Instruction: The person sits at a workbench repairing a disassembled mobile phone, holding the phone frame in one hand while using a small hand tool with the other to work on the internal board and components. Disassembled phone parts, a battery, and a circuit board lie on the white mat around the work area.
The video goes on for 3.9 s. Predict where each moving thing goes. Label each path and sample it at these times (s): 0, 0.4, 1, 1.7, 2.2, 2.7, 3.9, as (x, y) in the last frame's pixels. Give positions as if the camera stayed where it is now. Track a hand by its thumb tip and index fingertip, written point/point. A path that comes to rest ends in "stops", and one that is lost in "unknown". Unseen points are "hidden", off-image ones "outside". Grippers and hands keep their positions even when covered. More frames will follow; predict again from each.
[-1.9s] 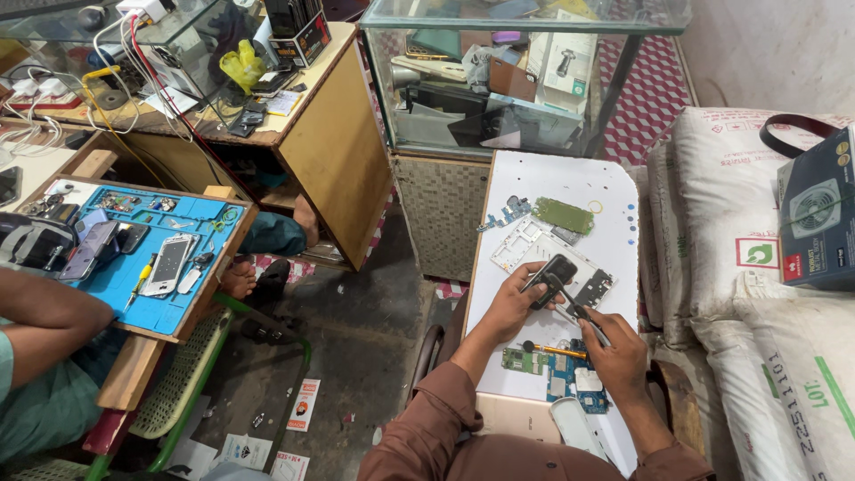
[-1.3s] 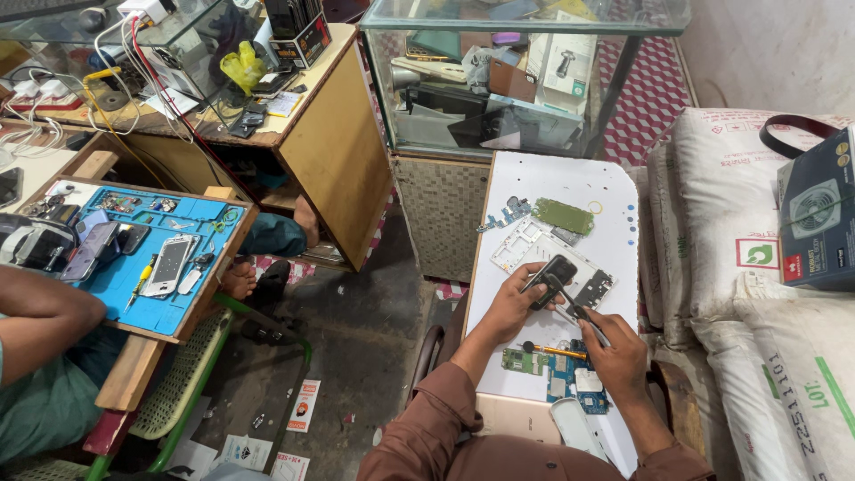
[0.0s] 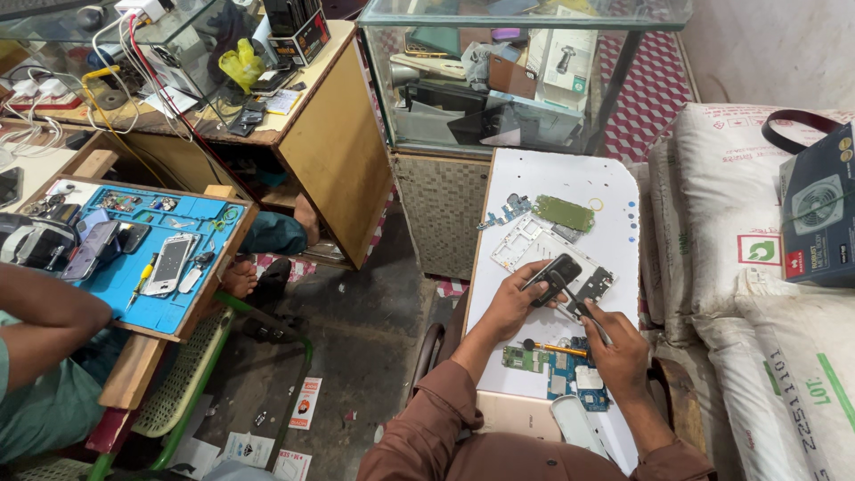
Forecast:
left hand: (547, 283)/(554, 265) (546, 282)/(554, 265) (547, 282)/(556, 266) (545, 282)/(553, 266) (545, 282)/(552, 264) (542, 280)/(549, 260) (532, 267)/(547, 255)

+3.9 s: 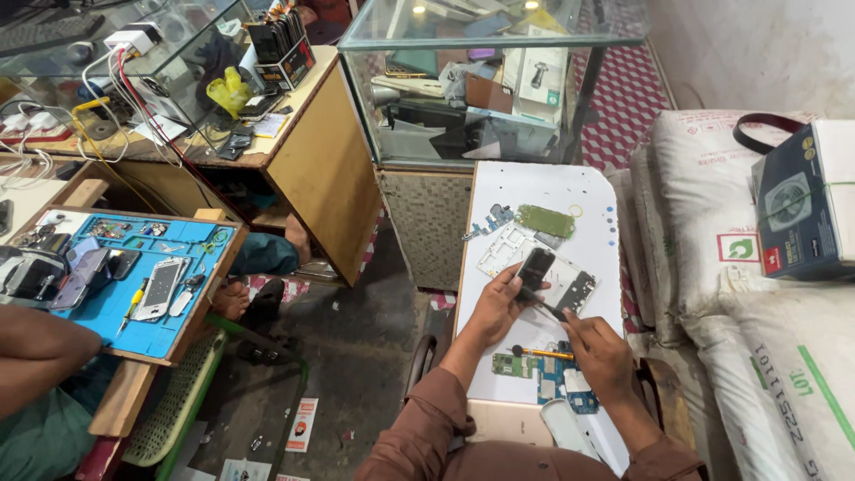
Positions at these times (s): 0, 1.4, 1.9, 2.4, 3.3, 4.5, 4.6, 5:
small black mobile phone: (533, 274) (541, 275) (539, 276) (541, 277) (547, 284) stops
thin dark metal hand tool: (560, 317) (573, 311) (576, 309) (579, 307) (578, 308) (581, 308) (588, 306) (578, 312)
left hand: (520, 275)/(534, 263) (527, 278)/(541, 262) (528, 278)/(541, 261) (528, 279)/(541, 265) (537, 288)/(548, 272) stops
right hand: (566, 327)/(567, 308) (575, 323)/(577, 305) (579, 323)/(582, 305) stops

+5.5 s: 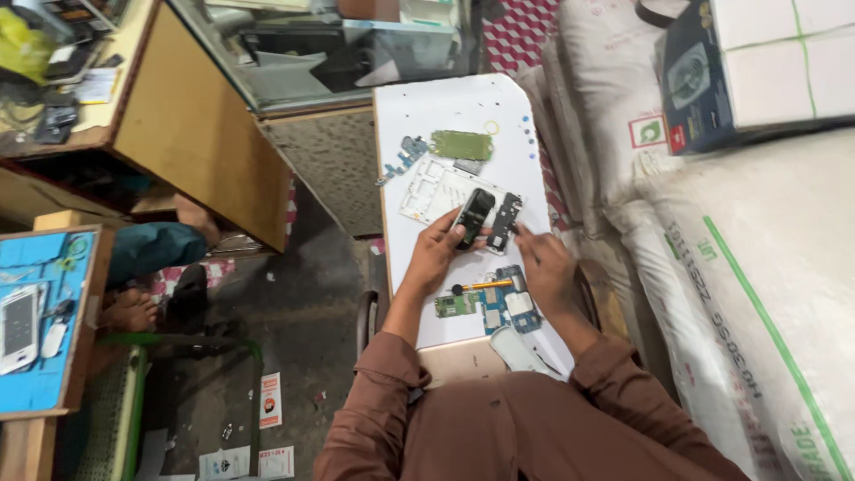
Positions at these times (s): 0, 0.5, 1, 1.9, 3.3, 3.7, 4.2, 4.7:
thin dark metal hand tool: (514, 231) (520, 231) (511, 235) (498, 251) (494, 240) (520, 231) (494, 240) (522, 221)
left hand: (462, 225)/(471, 207) (462, 228)/(469, 207) (463, 230)/(469, 208) (440, 239)/(475, 208) (444, 216)/(477, 200) (452, 214)/(479, 198) (443, 215)/(480, 200) (445, 216)/(478, 196)
right hand: (518, 241)/(521, 222) (515, 242)/(517, 223) (512, 248)/(511, 229) (505, 255)/(504, 233) (510, 251)/(508, 237) (519, 241)/(518, 225) (505, 249)/(501, 232) (520, 236)/(519, 217)

